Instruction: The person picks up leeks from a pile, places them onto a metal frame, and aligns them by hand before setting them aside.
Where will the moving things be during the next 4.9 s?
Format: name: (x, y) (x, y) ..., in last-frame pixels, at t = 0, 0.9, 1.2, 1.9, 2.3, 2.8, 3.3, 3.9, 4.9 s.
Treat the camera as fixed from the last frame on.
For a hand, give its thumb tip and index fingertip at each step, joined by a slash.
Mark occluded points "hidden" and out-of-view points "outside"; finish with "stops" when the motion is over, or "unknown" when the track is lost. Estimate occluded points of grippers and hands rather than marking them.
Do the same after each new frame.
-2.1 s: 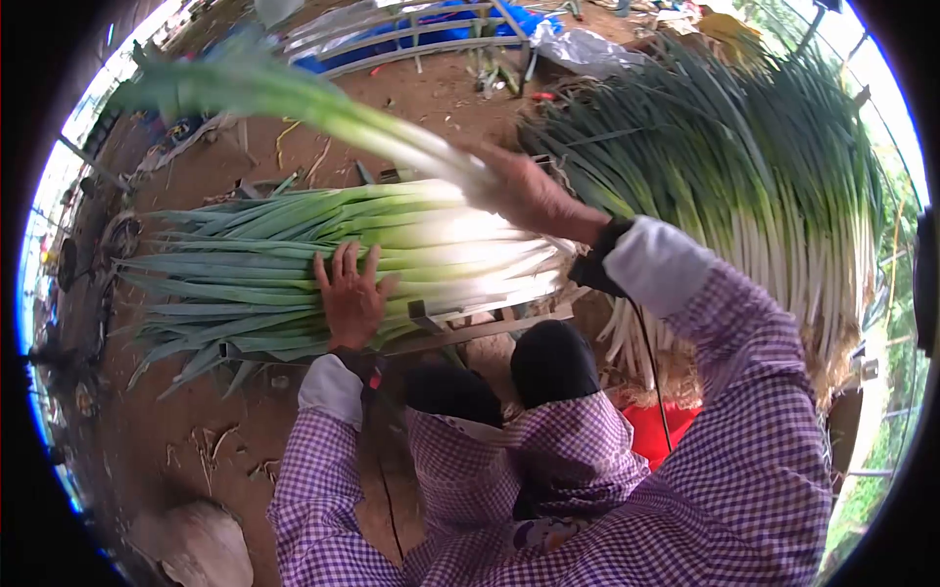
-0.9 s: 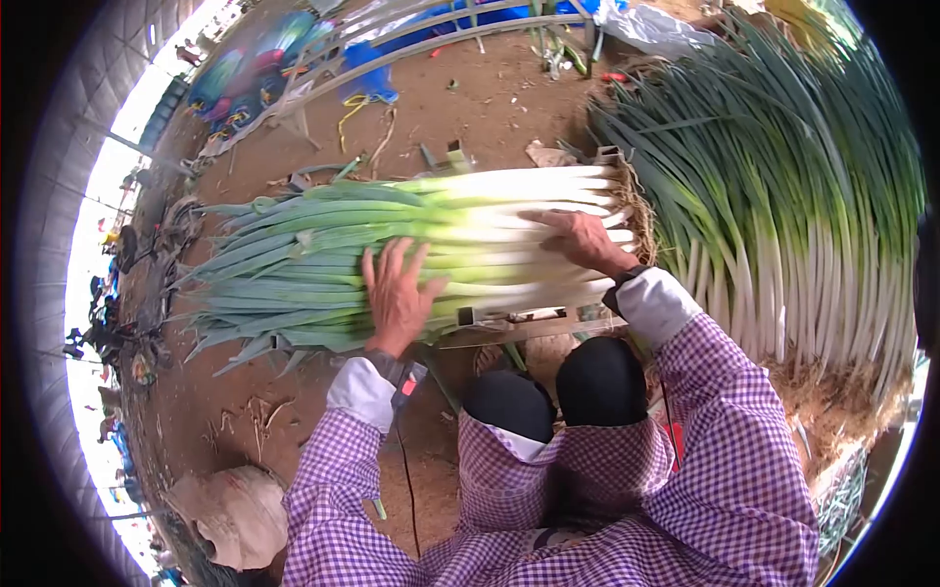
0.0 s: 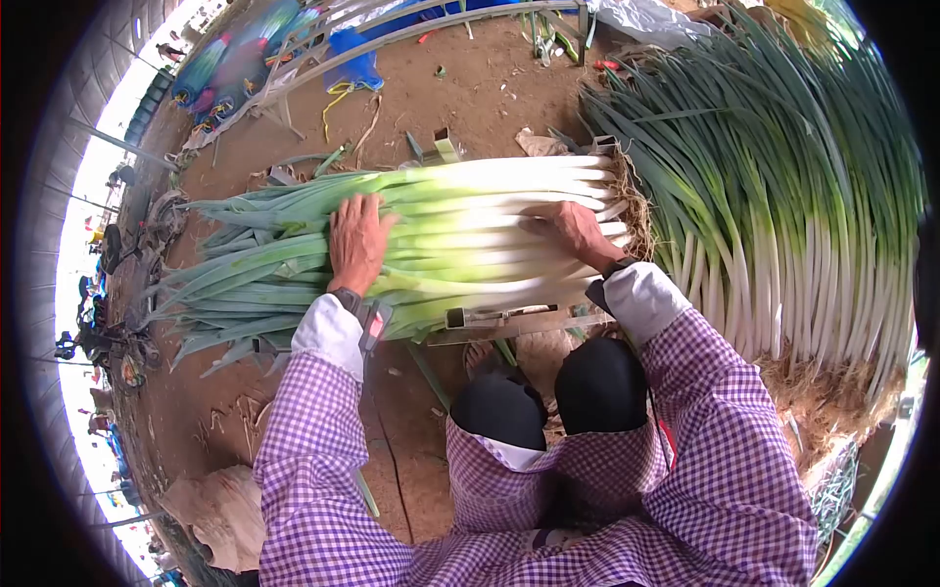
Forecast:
left hand: (393, 221)/(377, 207) (411, 258)/(395, 216) (412, 250)/(396, 213) (416, 247)/(398, 213) (408, 203)/(391, 163) (409, 204)/(394, 179) (412, 205)/(394, 174) (366, 224)/(347, 193) (310, 229)/(290, 213)
right hand: (534, 224)/(527, 213) (573, 244)/(572, 220) (566, 237)/(570, 212) (561, 224)/(571, 190) (569, 224)/(570, 191) (558, 223)/(568, 192) (564, 208)/(570, 175) (567, 205)/(568, 173) (526, 233)/(528, 192)

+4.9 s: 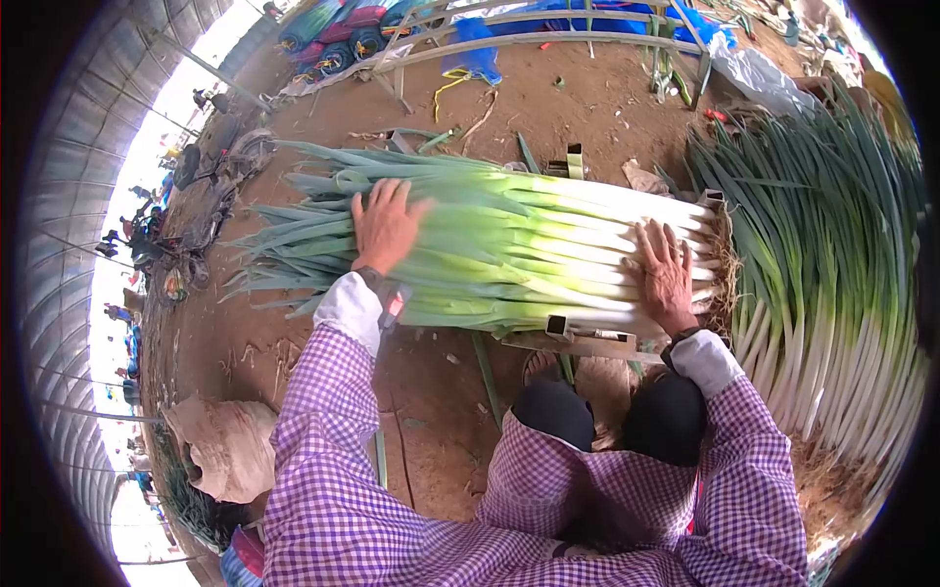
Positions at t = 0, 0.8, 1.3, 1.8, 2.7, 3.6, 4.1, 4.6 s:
small bunch of leeks: hidden hidden hidden (820, 348) (808, 331) (783, 446) (774, 459) (753, 494)
left hand: (428, 202)/(410, 182) (505, 241)/(505, 200) (510, 241)/(512, 202) (509, 238)/(511, 201) (509, 240)/(510, 201) (783, 447)/(783, 442) (781, 465)/(771, 465) (780, 451)/(783, 438)
right hand: (630, 263)/(642, 225) (631, 260)/(647, 224) (649, 291)/(670, 248) (805, 406)/(822, 396) (771, 412)/(776, 404) (706, 573)/(699, 555) (700, 573)/(685, 565) outside

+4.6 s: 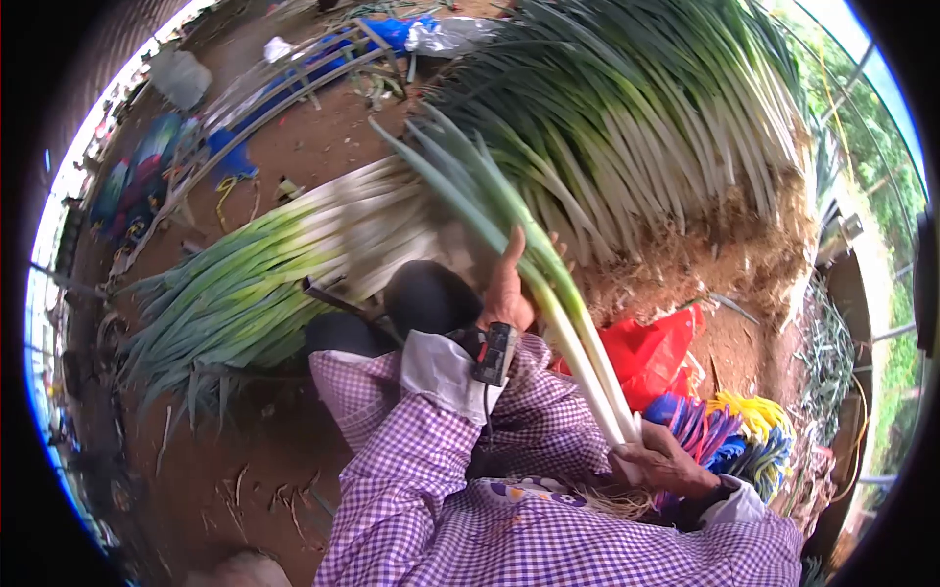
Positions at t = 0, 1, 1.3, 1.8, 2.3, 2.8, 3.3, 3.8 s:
small bunch of leeks: (543, 279) (286, 280) (276, 285) (271, 299) (271, 298) (281, 294) (287, 288) (291, 281)
left hand: (512, 227)/(536, 226) (242, 292)/(245, 294) (245, 294)/(247, 292) (192, 372)/(194, 375) (188, 354)/(191, 363) (209, 366)/(211, 364) (252, 336)/(239, 330) (271, 283)/(263, 267)
right hand: (617, 447)/(606, 443) (391, 245)/(387, 225) (399, 245)/(394, 233) (405, 244)/(399, 228) (405, 243)/(398, 231) (403, 244)/(396, 229) (404, 247)/(396, 229) (406, 243)/(399, 222)

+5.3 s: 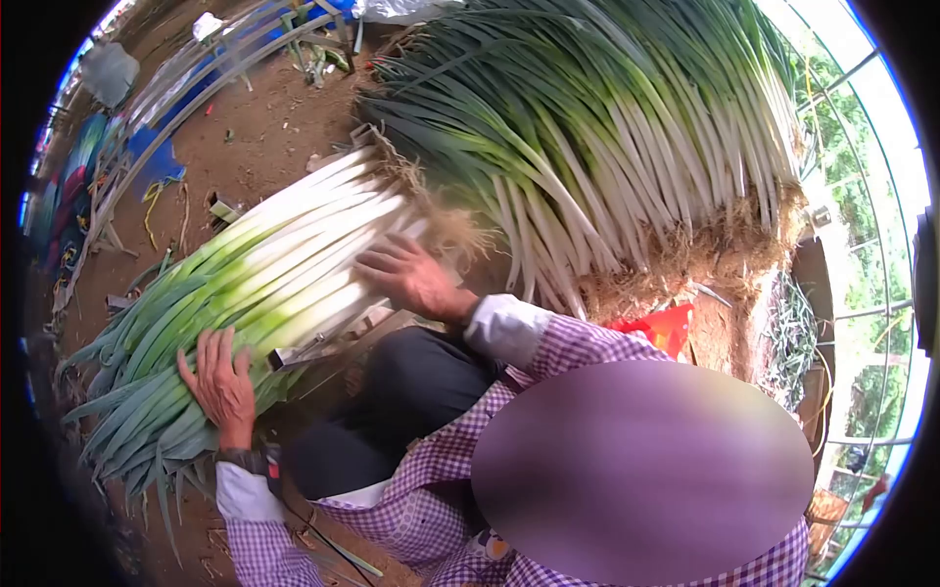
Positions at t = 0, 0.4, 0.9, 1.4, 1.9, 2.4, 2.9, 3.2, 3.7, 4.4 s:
small bunch of leeks: hidden hidden (557, 171) (550, 169) (550, 168) (540, 154) (524, 163) (512, 170) (535, 169) (533, 175)
right hand: (377, 289)/(356, 266) (387, 294)/(363, 270) (578, 229)/(598, 193) (567, 217)/(573, 205) (566, 198)/(564, 200) (559, 206)/(559, 175) (528, 228)/(530, 204) (530, 238)/(537, 214) (557, 226)/(561, 225) (571, 231)/(577, 211)

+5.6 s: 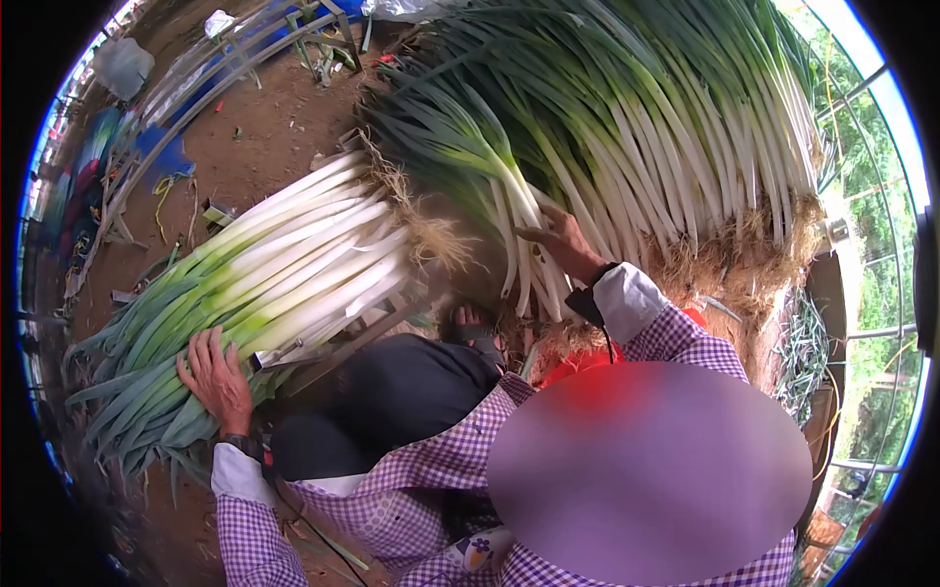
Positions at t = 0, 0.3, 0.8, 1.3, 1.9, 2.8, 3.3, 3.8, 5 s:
small bunch of leeks: (508, 179) (502, 168) (396, 154) (132, 195) (227, 344) (200, 308) (202, 304) (217, 294) (209, 320)
left hand: (227, 346)/(212, 328) (229, 347)/(212, 330) (231, 349)/(212, 333) (229, 348)/(211, 334) (235, 350)/(216, 337) (194, 349)/(174, 328) (196, 349)/(177, 334) (194, 349)/(175, 333) (173, 329)/(164, 337)
right hand: (522, 232)/(526, 209) (525, 224)/(517, 216) (459, 297)/(436, 238) (204, 318)/(158, 208) (295, 297)/(278, 273) (276, 271)/(280, 252) (257, 280)/(253, 265) (299, 259)/(296, 247) (294, 268)/(298, 253)

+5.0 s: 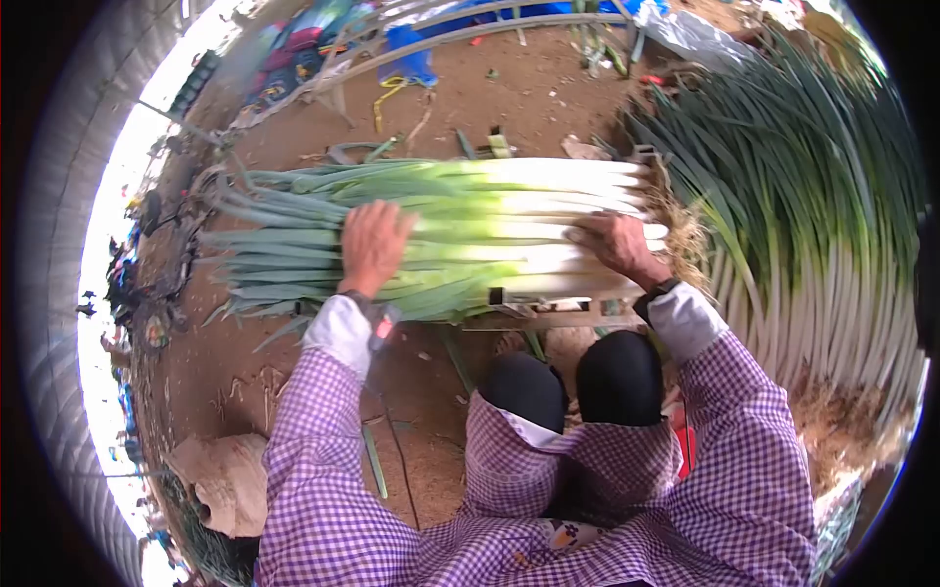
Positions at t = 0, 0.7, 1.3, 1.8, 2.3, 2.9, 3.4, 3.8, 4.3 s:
small bunch of leeks: (444, 227) (461, 239) (470, 238) stops
left hand: (413, 217)/(395, 218) (415, 232)/(404, 214) (445, 235)/(434, 218) stops
right hand: (572, 237)/(576, 225) (602, 239)/(606, 235) (601, 239)/(606, 237) (606, 246)/(602, 239) (566, 263)/(569, 251) (636, 268)/(640, 268) (680, 322)/(683, 306) (686, 236)/(688, 235) (694, 244)/(686, 228)

